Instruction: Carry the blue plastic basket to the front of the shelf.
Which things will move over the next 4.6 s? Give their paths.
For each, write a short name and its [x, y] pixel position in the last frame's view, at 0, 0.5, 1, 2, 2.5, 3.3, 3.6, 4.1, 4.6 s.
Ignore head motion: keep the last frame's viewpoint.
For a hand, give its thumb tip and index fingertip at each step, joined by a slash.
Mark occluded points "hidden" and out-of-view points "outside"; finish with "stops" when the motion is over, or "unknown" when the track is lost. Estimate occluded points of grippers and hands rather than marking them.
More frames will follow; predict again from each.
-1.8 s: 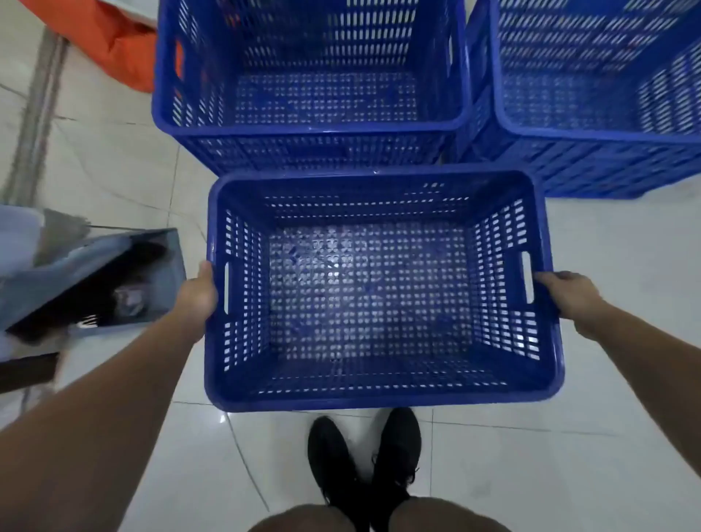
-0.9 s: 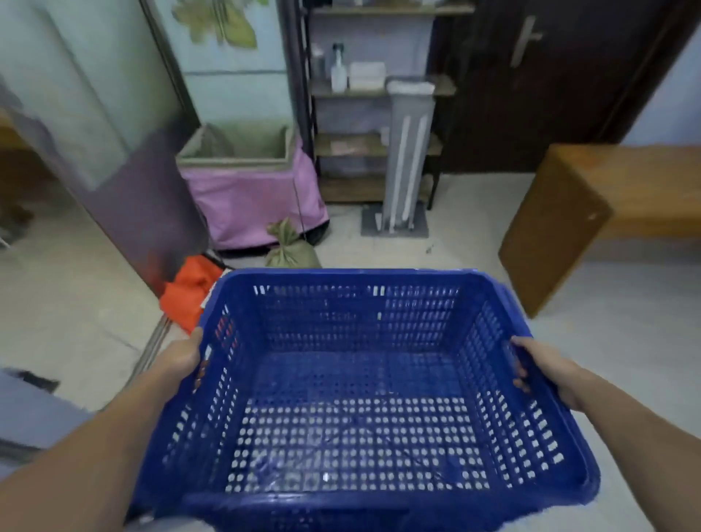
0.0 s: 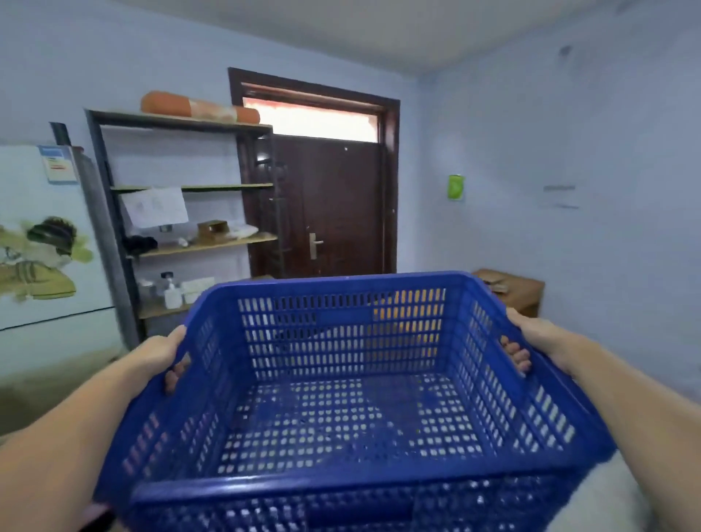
blue plastic basket: [350, 400] [613, 494] outside outside hidden outside outside outside outside
left hand: [183, 328]/[183, 366] [420, 333]/[416, 372] [698, 375]/[688, 408] outside outside outside outside outside outside
right hand: [505, 310]/[509, 342] outside unknown

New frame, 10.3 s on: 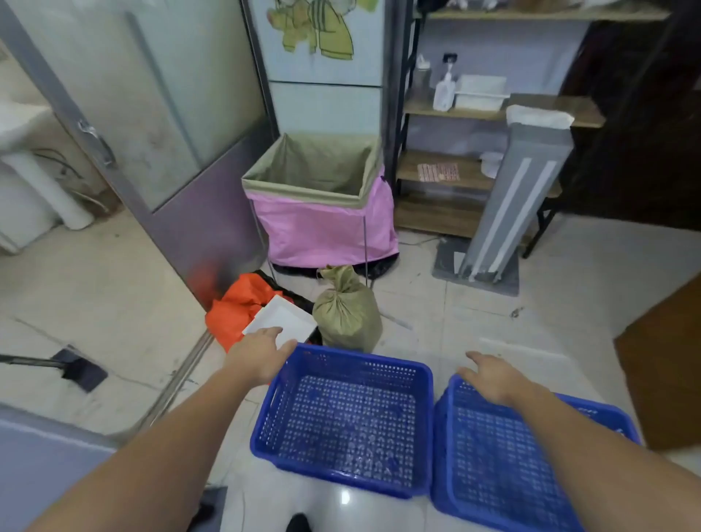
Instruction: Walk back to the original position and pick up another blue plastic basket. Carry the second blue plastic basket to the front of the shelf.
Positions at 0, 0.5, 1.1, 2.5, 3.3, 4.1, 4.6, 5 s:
blue plastic basket: [347, 419] [347, 419] [347, 416] [474, 206] outside hidden hidden hidden
left hand: [295, 338]/[278, 328] [287, 365]/[280, 366] [276, 378]/[269, 397] [336, 61]/[325, 93] outside unknown
right hand: [459, 367]/[471, 352] [418, 408]/[434, 405] [421, 416]/[421, 423] outside unknown

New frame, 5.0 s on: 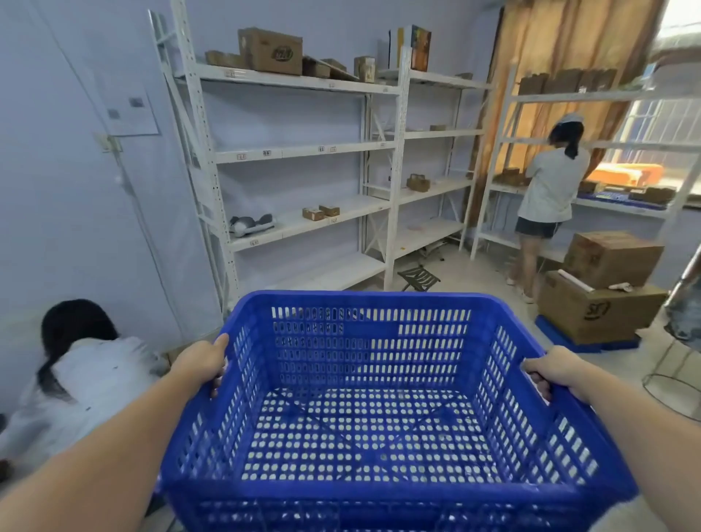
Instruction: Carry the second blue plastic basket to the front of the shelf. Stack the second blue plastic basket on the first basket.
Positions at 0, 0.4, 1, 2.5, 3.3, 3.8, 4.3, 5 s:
blue plastic basket: [378, 415] [375, 323] [358, 263] [325, 296] [321, 292] stops
left hand: [225, 337]/[221, 370] [269, 281]/[268, 306] [275, 251]/[281, 269] [271, 307]/[278, 319] [270, 304]/[278, 309] stops
right hand: [530, 374]/[543, 384] [478, 303]/[483, 307] [417, 246]/[420, 247] [352, 267]/[355, 275] stops

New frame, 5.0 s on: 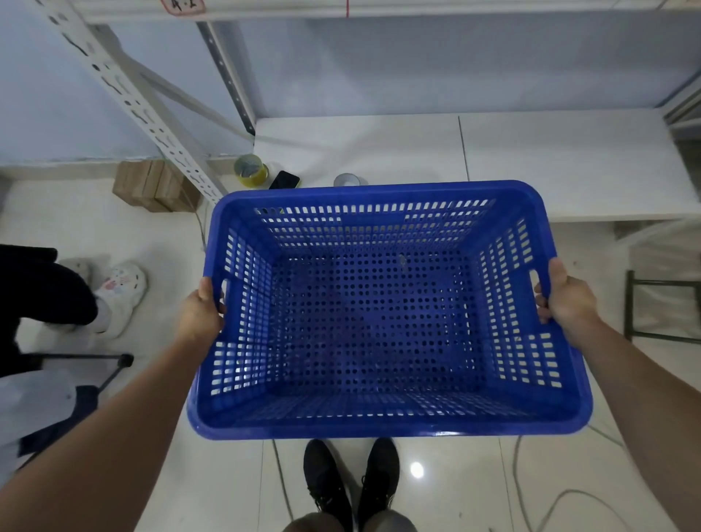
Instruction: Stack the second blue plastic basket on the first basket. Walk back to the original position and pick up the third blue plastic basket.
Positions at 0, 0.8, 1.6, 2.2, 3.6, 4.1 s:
left hand: [204, 277]/[224, 304] outside unknown
right hand: [556, 258]/[539, 294] [628, 67]/[647, 24] unknown

